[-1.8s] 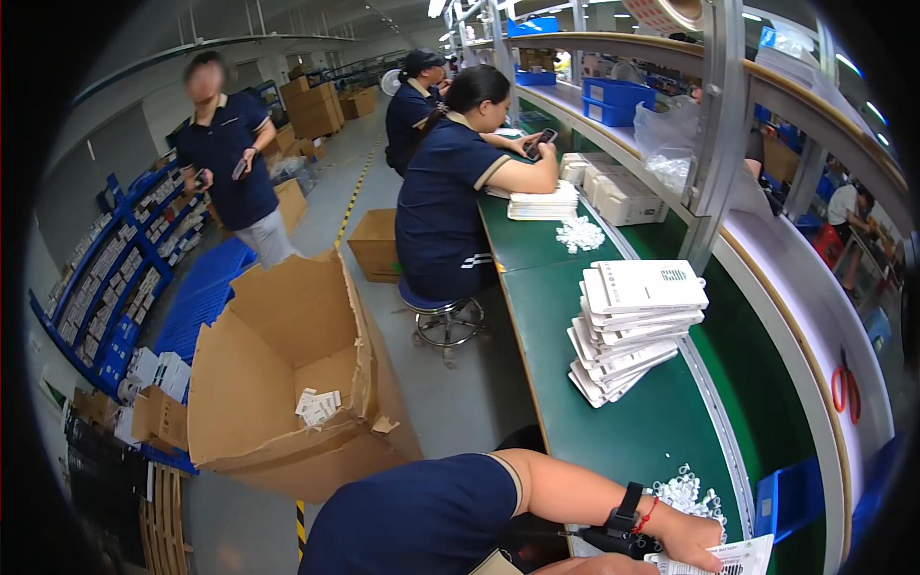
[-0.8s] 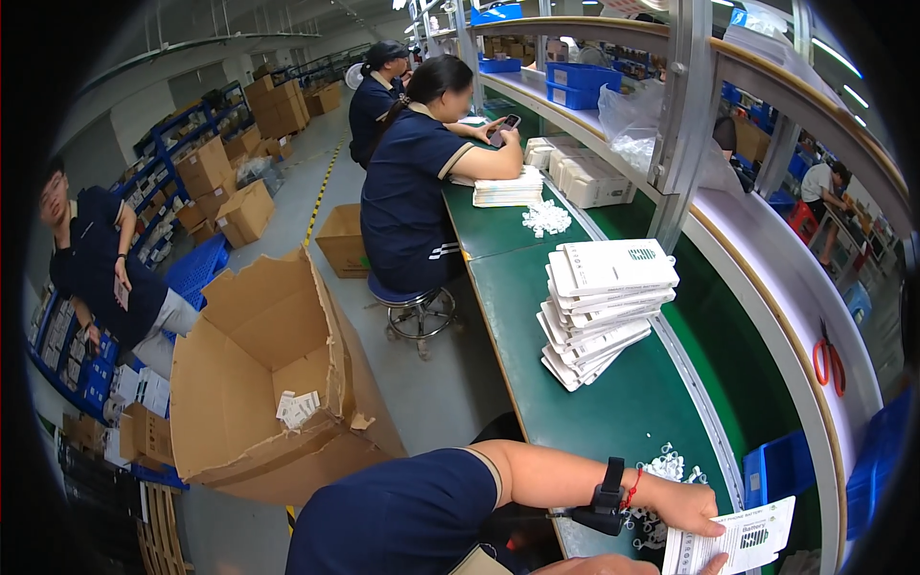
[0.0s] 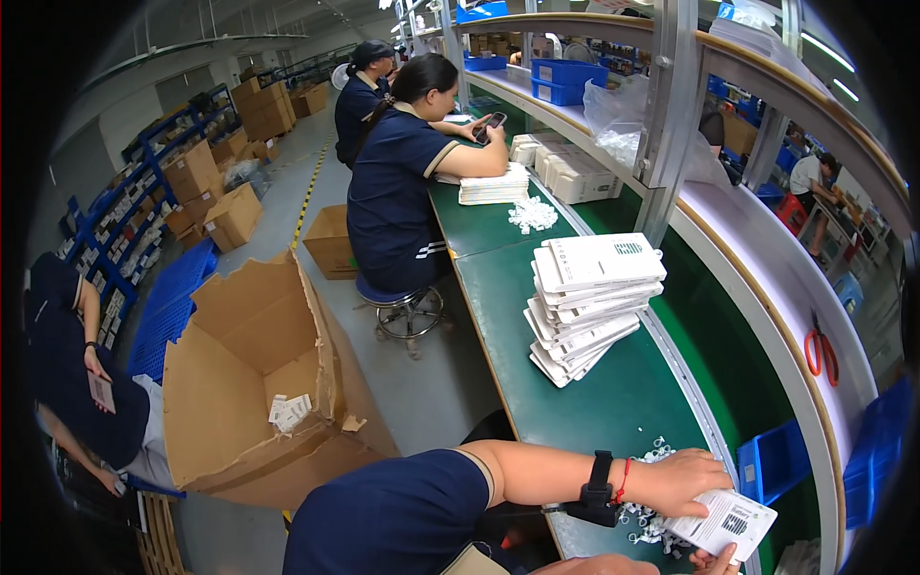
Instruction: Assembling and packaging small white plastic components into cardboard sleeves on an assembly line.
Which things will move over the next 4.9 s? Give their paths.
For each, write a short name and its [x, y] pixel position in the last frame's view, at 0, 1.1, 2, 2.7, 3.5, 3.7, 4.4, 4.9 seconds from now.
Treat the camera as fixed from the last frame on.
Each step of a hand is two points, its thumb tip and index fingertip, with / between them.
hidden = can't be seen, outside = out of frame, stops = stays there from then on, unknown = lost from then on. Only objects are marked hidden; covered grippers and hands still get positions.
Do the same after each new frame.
white battery cardboard sleeve: [714, 520] [691, 503] [678, 499] [701, 520] [709, 511] [710, 513] [715, 490] [639, 380]
left hand: [693, 525]/[714, 496] [671, 535]/[726, 505] [658, 541]/[721, 528] [670, 537]/[727, 495] [671, 524]/[727, 479] [668, 526]/[724, 480] [677, 508]/[723, 451] [626, 409]/[631, 362]
right hand: [715, 556]/[714, 553] [705, 542]/[714, 523] [696, 536]/[704, 532] [726, 550]/[722, 554] [722, 544]/[734, 525] [720, 545]/[733, 527] [690, 532]/[743, 517] [697, 537]/[726, 521]

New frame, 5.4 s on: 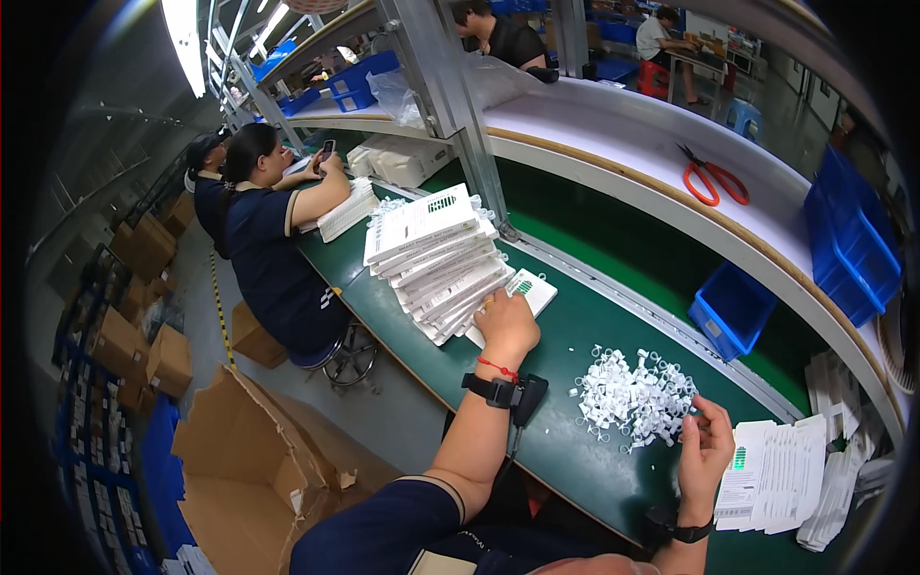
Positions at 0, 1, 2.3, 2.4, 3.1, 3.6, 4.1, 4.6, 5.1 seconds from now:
tall stack of white cardboard sleeves: [436, 260] [443, 256] [324, 283] [305, 301] [293, 504] [293, 504] hidden hidden hidden
white battery cardboard sleeve: [742, 476] [742, 476] [742, 476] [742, 476] [742, 476] [742, 476] [742, 476] [741, 463] [792, 430]
left hand: [529, 324]/[515, 305] [411, 303]/[424, 301] [330, 335]/[337, 314] [313, 351]/[319, 329] [285, 409]/[286, 404] [529, 347]/[531, 314] [551, 356]/[564, 329] [587, 349]/[597, 341] [705, 380]/[718, 373]
right hand: [688, 421]/[695, 402] [708, 410]/[705, 400] [713, 400]/[710, 393] [715, 400]/[712, 392] [716, 392]/[714, 391] [754, 432]/[760, 420] [725, 469]/[769, 449] [713, 468]/[756, 443] [783, 405]/[801, 384]

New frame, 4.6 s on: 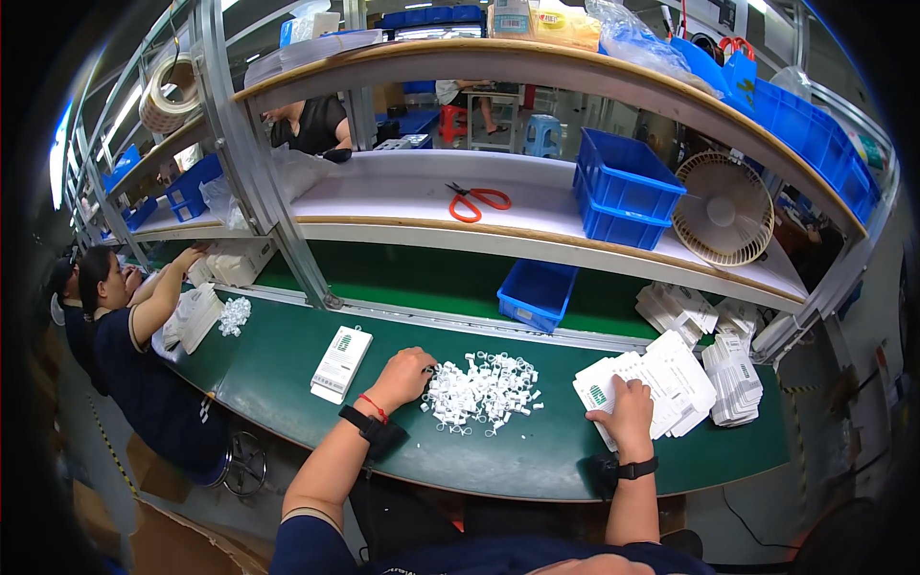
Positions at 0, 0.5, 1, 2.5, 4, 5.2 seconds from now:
white battery cardboard sleeve: [604, 400] [590, 341] [519, 331] [500, 329] [484, 303] [511, 298]
small white plastic hang hook: hidden hidden [510, 325] hidden [491, 288] hidden
left hand: [427, 374]/[433, 365] [509, 346]/[518, 337] [519, 329]/[517, 317] [511, 320]/[509, 321] [486, 316]/[467, 286] [501, 321]/[515, 333]
right hand: [591, 419]/[618, 382] [598, 336]/[606, 314] [528, 333]/[526, 324] [533, 355]/[525, 320] [523, 352]/[509, 338] [533, 346]/[520, 342]

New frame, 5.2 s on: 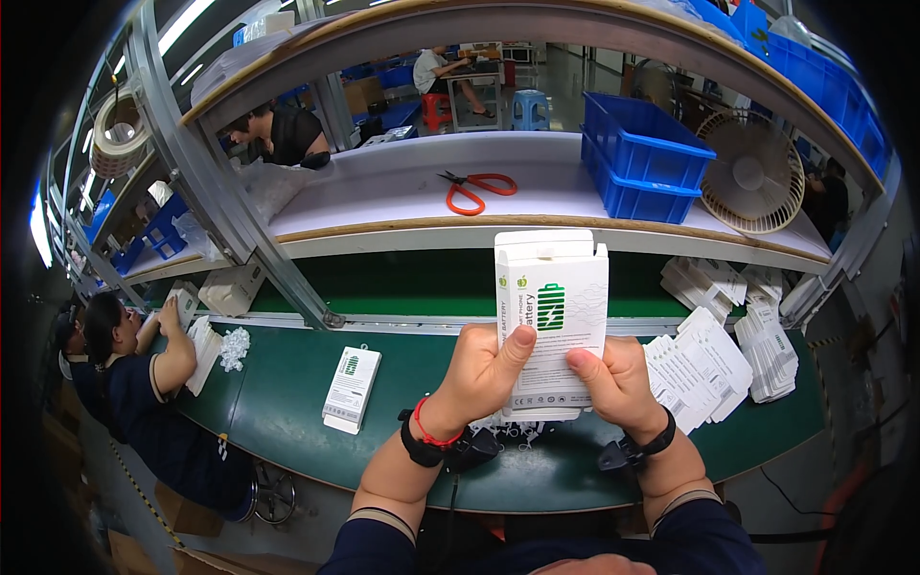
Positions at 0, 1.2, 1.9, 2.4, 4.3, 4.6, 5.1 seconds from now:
white battery cardboard sleeve: [551, 325] [544, 320] [519, 331] [557, 328] [351, 388] stops
small white plastic hang hook: hidden [564, 301] [586, 327] hidden [365, 347] stops
left hand: [529, 333]/[544, 340] [557, 357]/[532, 271] [545, 365]/[579, 302] [548, 367]/[543, 281] outside outside outside
right hand: [568, 356]/[551, 351] [585, 332]/[570, 282] [576, 330]/[580, 316] [608, 318]/[610, 315] [631, 351]/[633, 349] [624, 354]/[626, 354] [625, 354]/[627, 354]

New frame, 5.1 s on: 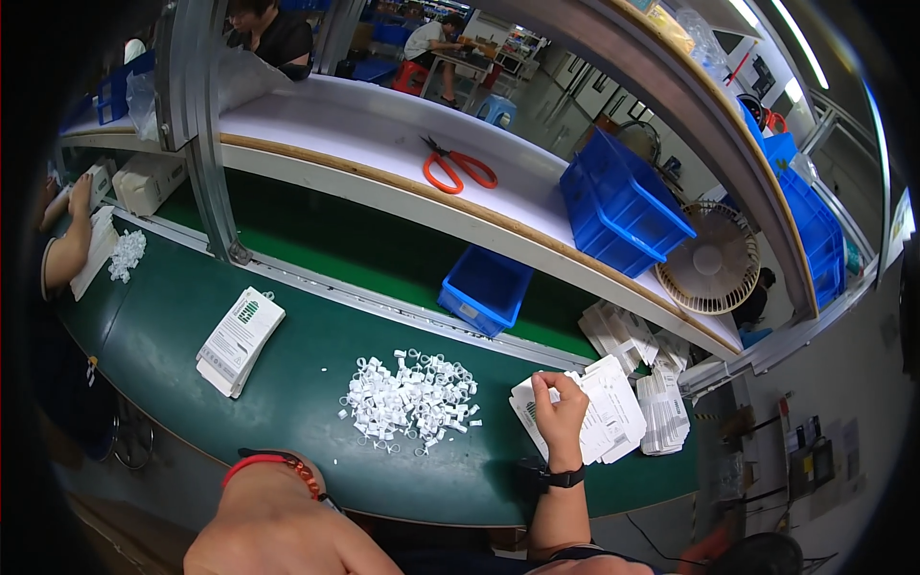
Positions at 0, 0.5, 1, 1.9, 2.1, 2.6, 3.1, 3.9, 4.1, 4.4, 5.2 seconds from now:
white battery cardboard sleeve: [535, 415] [535, 415] [535, 415] [543, 412] [544, 415] [556, 372] [525, 364] [511, 393] [523, 371] [533, 370] [513, 378]
small white plastic hang hook: hidden hidden hidden hidden hidden [485, 332] [488, 308] [513, 332] [518, 332] [503, 338] [493, 319]
right hand: [536, 379]/[537, 380] [535, 379]/[536, 380] [537, 392]/[551, 379] [542, 398]/[560, 376] [550, 388]/[554, 382] [581, 338]/[567, 327] [526, 335]/[520, 326] [532, 338]/[531, 333] [533, 341]/[531, 335] [516, 346]/[520, 338] [502, 348]/[508, 316]

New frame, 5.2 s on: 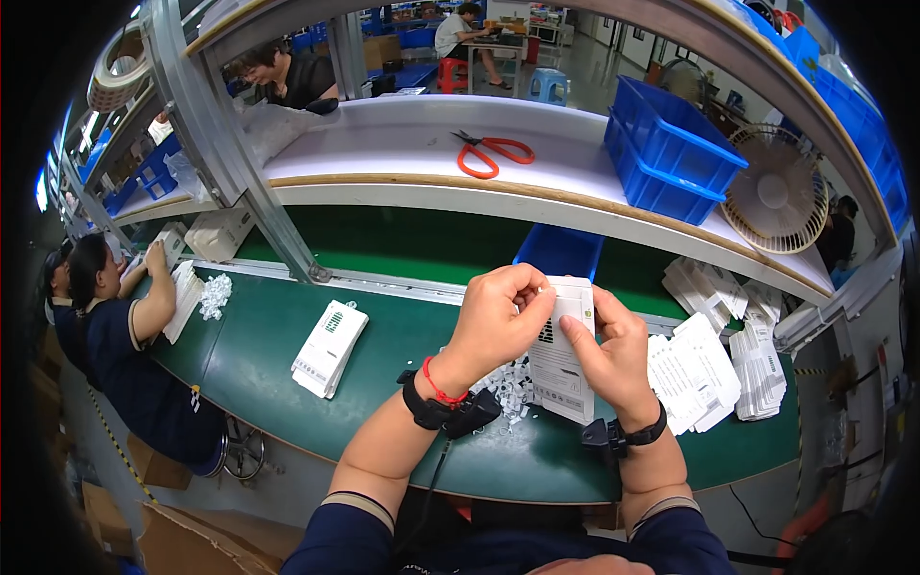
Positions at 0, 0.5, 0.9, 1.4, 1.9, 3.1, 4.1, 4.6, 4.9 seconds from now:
white battery cardboard sleeve: [562, 349] [555, 357] [558, 352] [582, 341] [587, 344] [592, 375] [582, 363] [572, 359] [561, 331]
small white plastic hang hook: [553, 292] [545, 301] hidden hidden hidden [614, 326] [633, 331] [624, 323] hidden
left hand: [550, 294]/[546, 296] [549, 301]/[545, 298] [553, 289]/[555, 291] [573, 289]/[571, 293] [580, 296]/[576, 298] [609, 351]/[609, 319] [598, 383]/[600, 254] [592, 365]/[584, 270] [566, 318]/[541, 274]
right hand: [566, 320]/[568, 287] [560, 330]/[564, 289] [568, 326]/[565, 290] [584, 316]/[574, 286] [585, 325]/[579, 297] [630, 338]/[655, 328] [641, 348]/[636, 295] [627, 337]/[627, 317] [632, 319]/[625, 303]

